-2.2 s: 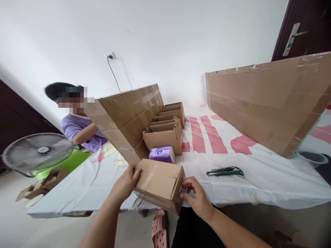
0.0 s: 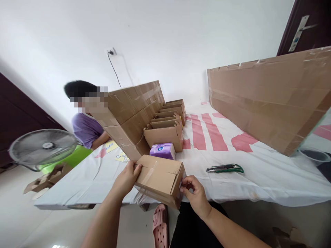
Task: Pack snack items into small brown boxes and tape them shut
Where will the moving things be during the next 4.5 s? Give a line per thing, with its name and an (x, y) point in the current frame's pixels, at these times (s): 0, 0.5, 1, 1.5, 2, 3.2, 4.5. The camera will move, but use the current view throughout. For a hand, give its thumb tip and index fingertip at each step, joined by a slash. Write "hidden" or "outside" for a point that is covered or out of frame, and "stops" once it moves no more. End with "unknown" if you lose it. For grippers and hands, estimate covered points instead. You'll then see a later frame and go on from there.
small blue and white label: (182, 187) (182, 185) (182, 188) (182, 185) (182, 181) (184, 184) (196, 225)
left hand: (140, 163)/(139, 166) (140, 163)/(139, 166) (140, 164)/(139, 166) (140, 164)/(138, 166) (140, 163)/(138, 166) (140, 163)/(139, 166) (193, 222)/(192, 229)
right hand: (181, 188)/(182, 184) (181, 188)/(183, 183) (183, 190)/(182, 188) (185, 188)/(180, 189) (186, 184)/(181, 185) (187, 184)/(184, 185) (205, 226)/(199, 232)

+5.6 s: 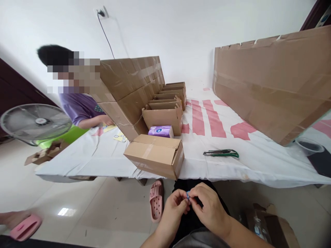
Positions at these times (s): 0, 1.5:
small blue and white label: (188, 195) (181, 195)
left hand: (191, 199)/(188, 200) (180, 199)/(177, 199)
right hand: (195, 196)/(190, 200) (195, 170)/(195, 170)

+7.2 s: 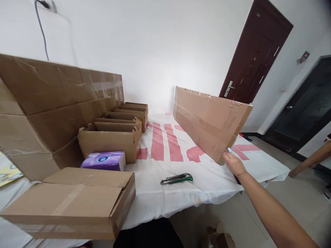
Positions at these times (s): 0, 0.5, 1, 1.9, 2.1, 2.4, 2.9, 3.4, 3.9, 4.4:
small brown cardboard box: (75, 203) (75, 203) (75, 203) (130, 198) (126, 201) (105, 210) (117, 202) stops
green utility knife: (177, 179) (177, 179) (177, 179) (184, 177) (185, 177) (187, 177) (178, 148) (122, 184) (141, 178) (165, 170)
right hand: (226, 158)/(222, 159) (228, 160)/(225, 161) (194, 174)/(191, 173) (161, 189)/(161, 176) (164, 186)/(162, 173) (180, 179)/(180, 171) (179, 156)/(181, 149) (130, 183)/(120, 181) (153, 174)/(143, 177) (173, 170)/(164, 169)

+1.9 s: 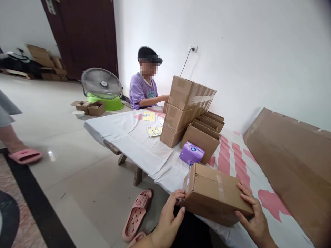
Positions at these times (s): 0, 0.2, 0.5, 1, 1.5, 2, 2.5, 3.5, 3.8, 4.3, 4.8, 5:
green utility knife: (255, 218) (256, 219) (257, 220) (268, 182) (219, 180) (233, 187) (254, 197) (261, 209) (259, 230) hidden hidden hidden
left hand: (182, 207)/(186, 196) (183, 204)/(185, 192) (195, 202)/(205, 189) (195, 198)/(206, 192) stops
right hand: (236, 209)/(240, 197) (244, 210)/(241, 195) (249, 215)/(249, 206) (268, 192)/(272, 186) (229, 185)/(221, 177) (251, 193)/(238, 188) (269, 206)/(258, 196) (267, 220)/(264, 207) (256, 212)/(252, 201) (224, 191)/(216, 191) (225, 193)/(215, 189) (224, 192)/(218, 194)

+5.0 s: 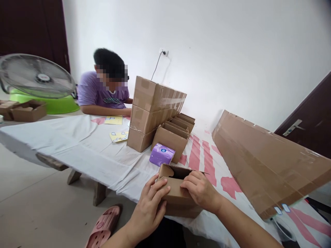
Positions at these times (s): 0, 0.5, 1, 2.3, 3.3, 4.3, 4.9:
left hand: (160, 200)/(170, 190) (164, 190)/(170, 187) (173, 185)/(175, 178) (174, 186)/(173, 181) stops
right hand: (186, 186)/(181, 190) (199, 216)/(197, 219) (202, 175)/(203, 180) (185, 173)/(183, 174) (186, 176)/(184, 176) (185, 173)/(183, 174) (184, 171)/(184, 174)

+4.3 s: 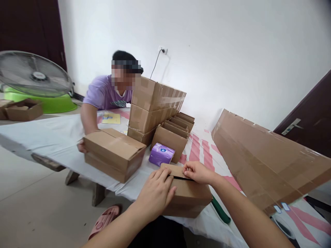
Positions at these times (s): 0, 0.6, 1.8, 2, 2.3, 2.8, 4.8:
small brown cardboard box: (185, 192) (185, 192) (181, 190) (182, 189) (181, 189) (181, 190) (191, 202)
left hand: (174, 186)/(174, 181) (174, 186)/(174, 180) (175, 187)/(173, 179) (176, 187)/(173, 178) (176, 187)/(173, 178) (175, 188)/(174, 179) (172, 199)/(182, 194)
right hand: (186, 173)/(183, 174) (184, 170)/(184, 174) (232, 242)/(230, 231) (236, 233)/(232, 221) (232, 245)/(227, 236) (231, 239)/(234, 237) unknown

